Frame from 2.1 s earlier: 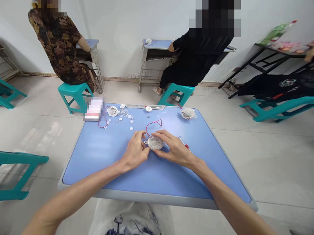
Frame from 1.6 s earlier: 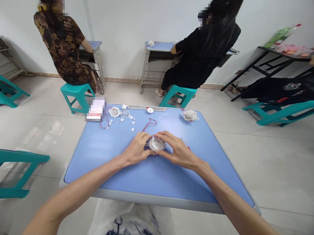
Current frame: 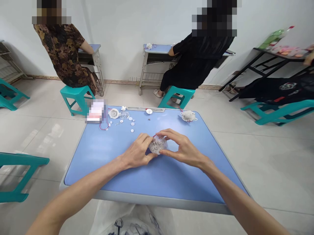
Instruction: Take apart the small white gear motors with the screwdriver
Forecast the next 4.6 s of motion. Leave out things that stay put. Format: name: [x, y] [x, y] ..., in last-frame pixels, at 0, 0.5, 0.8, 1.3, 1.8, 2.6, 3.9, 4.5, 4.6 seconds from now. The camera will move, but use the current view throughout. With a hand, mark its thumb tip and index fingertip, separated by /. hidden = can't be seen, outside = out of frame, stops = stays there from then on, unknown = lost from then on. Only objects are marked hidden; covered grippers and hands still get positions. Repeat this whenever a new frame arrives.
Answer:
clear round plastic cover: [160, 143] [154, 119] [151, 119] stops
right hand: [159, 149]/[155, 135] [151, 125]/[149, 114] [149, 124]/[148, 113] [148, 123]/[151, 117] [148, 123]/[151, 116] [157, 150]/[156, 140] [159, 141]/[158, 145] stops

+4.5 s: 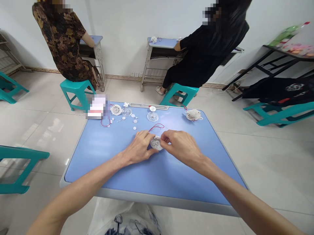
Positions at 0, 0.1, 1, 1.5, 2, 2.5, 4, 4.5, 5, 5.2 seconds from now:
thin metal pin: hidden hidden hidden hidden hidden [161, 140] [157, 122] [158, 123] hidden hidden
right hand: [165, 140]/[163, 144] [164, 140]/[163, 144] [164, 140]/[162, 142] [164, 140]/[163, 143] [164, 141]/[163, 142] [164, 140]/[162, 143] [159, 122]/[157, 123] [161, 123]/[158, 123] [164, 136]/[156, 136] [166, 137]/[156, 140]

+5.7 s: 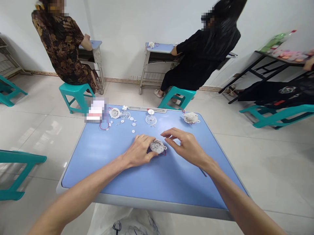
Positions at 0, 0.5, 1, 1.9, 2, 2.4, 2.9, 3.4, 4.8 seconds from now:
small white gear: hidden hidden [156, 145] [158, 128] [157, 127] [156, 127] [158, 127] stops
right hand: [166, 138]/[160, 137] [159, 146]/[159, 145] [159, 145]/[159, 147] [158, 129]/[157, 129] [157, 128]/[156, 128] [156, 128]/[155, 128] [159, 128]/[157, 128] [159, 128]/[157, 127] [160, 127]/[159, 126]

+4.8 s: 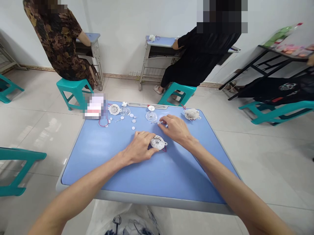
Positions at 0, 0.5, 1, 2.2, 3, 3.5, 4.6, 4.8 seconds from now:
tiny grey gear: hidden hidden hidden [165, 138] [162, 126] stops
right hand: [160, 124]/[159, 123] [171, 129]/[167, 127] [163, 146]/[159, 143] [168, 140]/[164, 137] [162, 127]/[161, 125] [161, 127]/[161, 124] [164, 145]/[158, 143] [165, 144]/[158, 143]

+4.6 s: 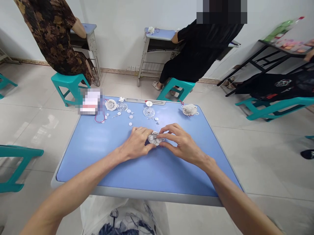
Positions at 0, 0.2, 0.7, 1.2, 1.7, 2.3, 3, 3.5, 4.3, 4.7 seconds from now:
larger white gear: hidden hidden hidden hidden hidden [157, 138] [162, 136] [163, 123] [161, 124] [161, 125]
right hand: [161, 141]/[155, 139] [161, 141]/[155, 139] [163, 140]/[156, 139] [162, 141]/[154, 139] [161, 141]/[155, 139] [162, 140]/[156, 138] [164, 137]/[160, 135] [164, 125]/[164, 122] [161, 124]/[164, 124] [170, 125]/[171, 127]

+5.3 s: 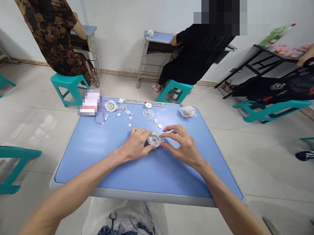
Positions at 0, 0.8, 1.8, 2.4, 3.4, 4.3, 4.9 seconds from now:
right hand: [161, 141]/[158, 138] [156, 121]/[155, 121] [165, 135]/[162, 133] [161, 141]/[155, 140] [160, 141]/[156, 141] [161, 142]/[158, 141] [168, 129]/[164, 127]

